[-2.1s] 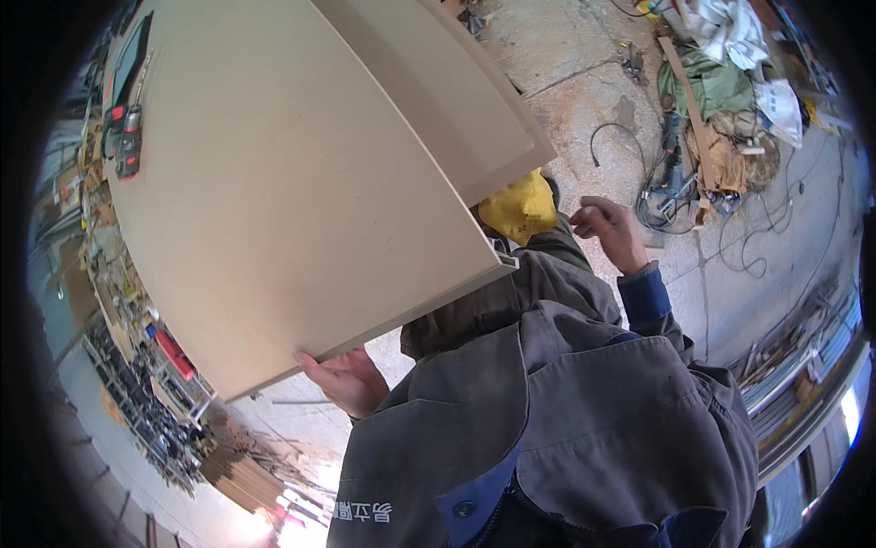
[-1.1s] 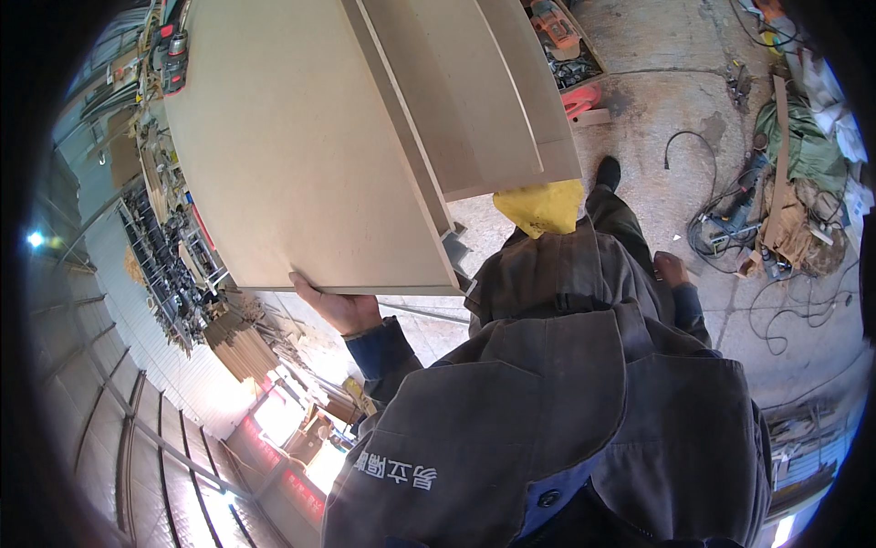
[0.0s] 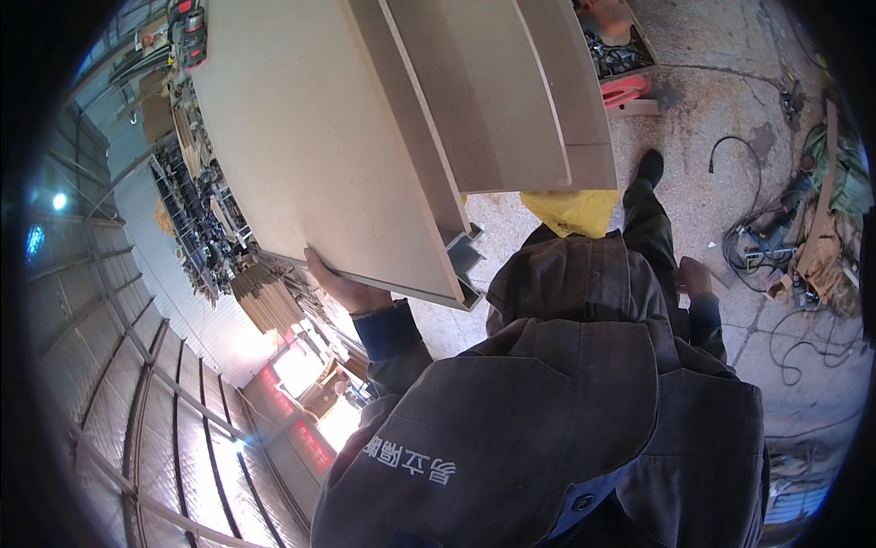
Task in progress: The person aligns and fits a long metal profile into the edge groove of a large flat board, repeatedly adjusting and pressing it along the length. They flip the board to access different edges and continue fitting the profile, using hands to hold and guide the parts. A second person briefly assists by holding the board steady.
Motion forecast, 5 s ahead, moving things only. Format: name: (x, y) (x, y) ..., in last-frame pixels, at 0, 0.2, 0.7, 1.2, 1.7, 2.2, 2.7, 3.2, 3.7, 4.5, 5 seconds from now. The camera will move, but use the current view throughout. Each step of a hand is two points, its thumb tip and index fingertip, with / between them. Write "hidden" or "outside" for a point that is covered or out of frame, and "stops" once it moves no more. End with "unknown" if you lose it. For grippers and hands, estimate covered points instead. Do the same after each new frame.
long metal profile: (363, 282) (363, 279) (364, 279) (363, 278) (361, 257) (362, 247) (369, 252) (370, 265) (368, 265) (377, 264) (369, 255)
right hand: (683, 262)/(679, 270) (682, 261)/(678, 267) (681, 257)/(675, 258) (678, 257)/(678, 259) (697, 230)/(691, 233) (712, 212)/(706, 215) (704, 222)/(697, 221) (695, 221)/(690, 229) (697, 222)/(692, 230) (709, 221)/(705, 229) (753, 163)/(747, 168)

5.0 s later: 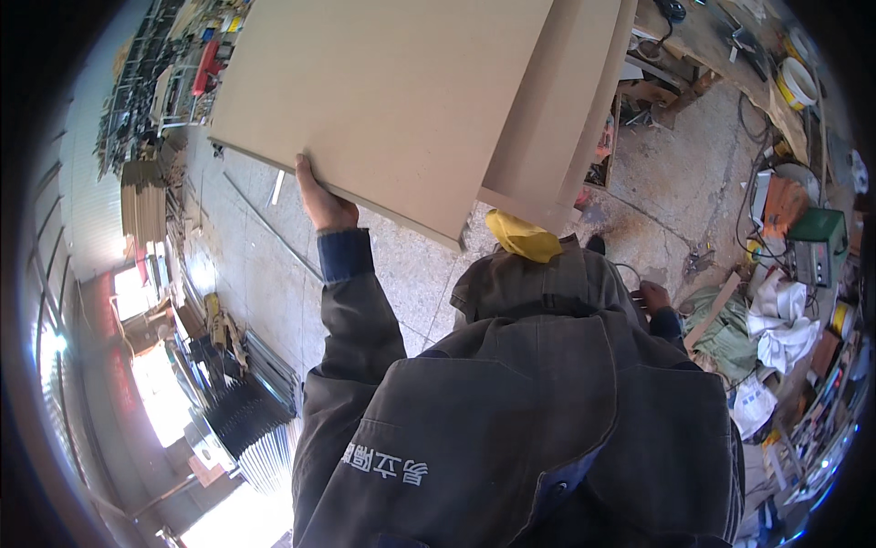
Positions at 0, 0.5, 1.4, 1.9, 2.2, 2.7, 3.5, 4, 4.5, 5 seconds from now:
long metal profile: (333, 190) (335, 177) (339, 183) (350, 179) (354, 178) (351, 179) (336, 188) stops
left hand: (300, 157)/(317, 141) (304, 147)/(318, 139) (307, 138)/(320, 139) (309, 137)/(318, 138) (311, 137)/(318, 140) (310, 137)/(319, 136) (300, 141)/(319, 141) stops
right hand: (640, 283)/(633, 285) (659, 278)/(657, 277) (663, 273)/(664, 276) (664, 272)/(664, 272) (663, 273)/(663, 274) stops

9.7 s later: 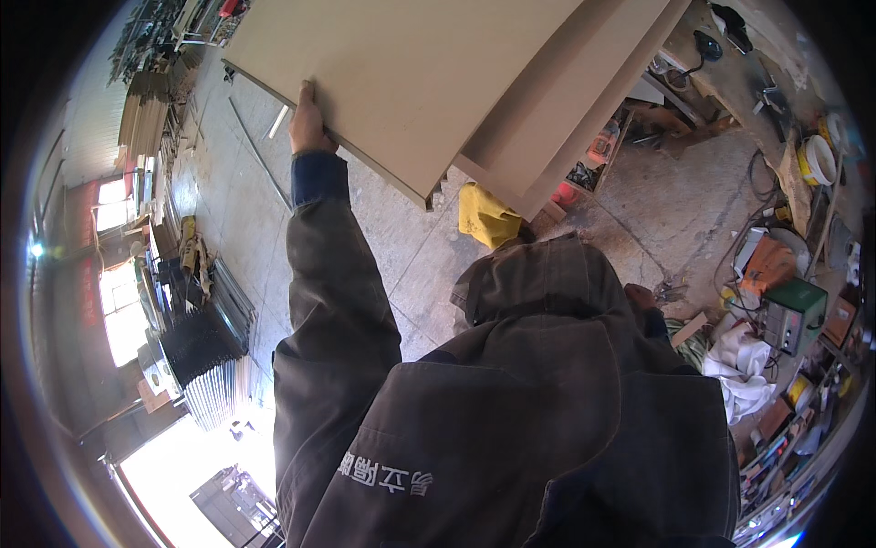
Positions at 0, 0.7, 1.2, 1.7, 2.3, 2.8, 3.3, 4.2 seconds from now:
long metal profile: (326, 133) (323, 137) (332, 127) (336, 150) (328, 195) (229, 230) (656, 130) (631, 91)
left hand: (307, 82)/(324, 88) (307, 85)/(326, 87) (310, 81)/(324, 85) (300, 116)/(321, 108) (299, 177)/(313, 170) (252, 226)/(242, 217) (524, 267)/(521, 206) (567, 189)/(555, 164)
right hand: (626, 288)/(623, 294) (619, 288)/(616, 292) (624, 283)/(621, 292) (625, 283)/(620, 288) (622, 246)/(616, 245) (587, 201)/(573, 184) (662, 215)/(617, 159) (655, 74)/(631, 78)

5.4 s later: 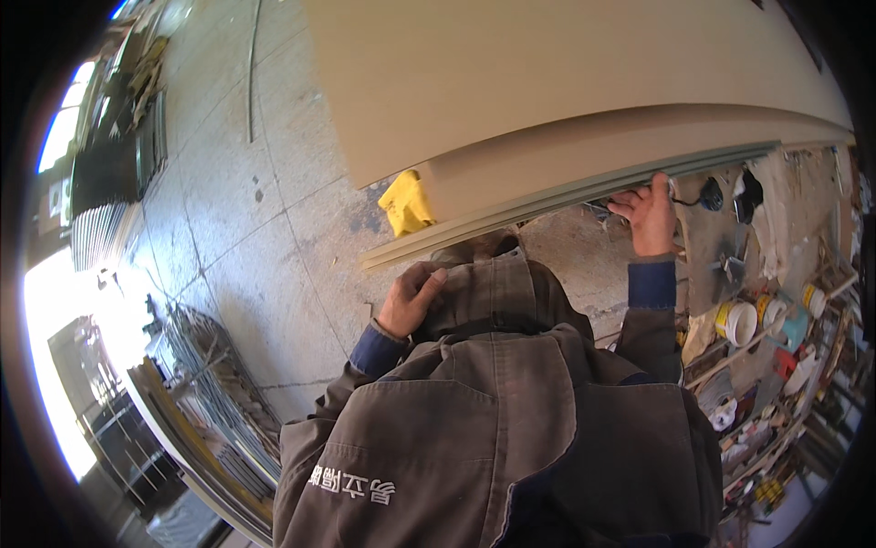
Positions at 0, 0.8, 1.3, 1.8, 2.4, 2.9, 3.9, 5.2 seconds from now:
long metal profile: (582, 192) (575, 215) (598, 225) (590, 223) (583, 221) (579, 227) (547, 227) hidden
large flat tan board: (575, 48) (575, 48) (575, 48) (575, 48) (575, 48) outside outside outside
left hand: (441, 274)/(443, 271) (384, 275)/(388, 259) (372, 318)/(370, 319) (344, 249)/(347, 251) (298, 44)/(300, 32) outside outside outside
right hand: (662, 173)/(631, 170) (617, 195)/(593, 201) (629, 200)/(606, 189) (620, 207)/(597, 199) (613, 213)/(594, 209) (586, 220)/(609, 221) (597, 206)/(592, 202) outside

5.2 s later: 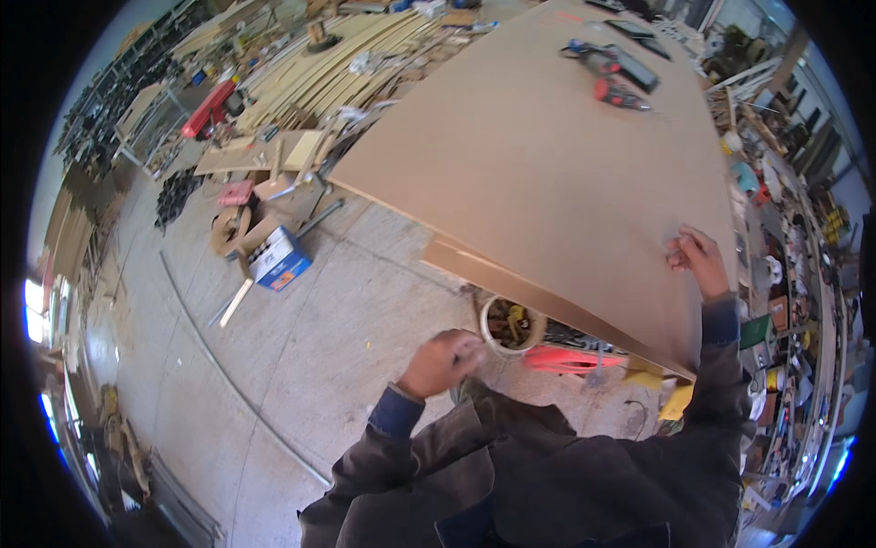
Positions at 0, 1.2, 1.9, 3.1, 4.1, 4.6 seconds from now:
steel try square: hidden hidden (609, 41) (609, 41) (608, 51) (581, 10)
left hand: (475, 356)/(470, 345) (267, 198)/(269, 203) (461, 41)/(465, 45) (604, 50)/(606, 46) (609, 52)/(610, 50) (582, 14)/(581, 17)
right hand: (686, 236)/(679, 229) (533, 115)/(539, 117) (487, 101)/(493, 107) (474, 96)/(482, 98) (469, 93)/(476, 93) (472, 82)/(479, 88)

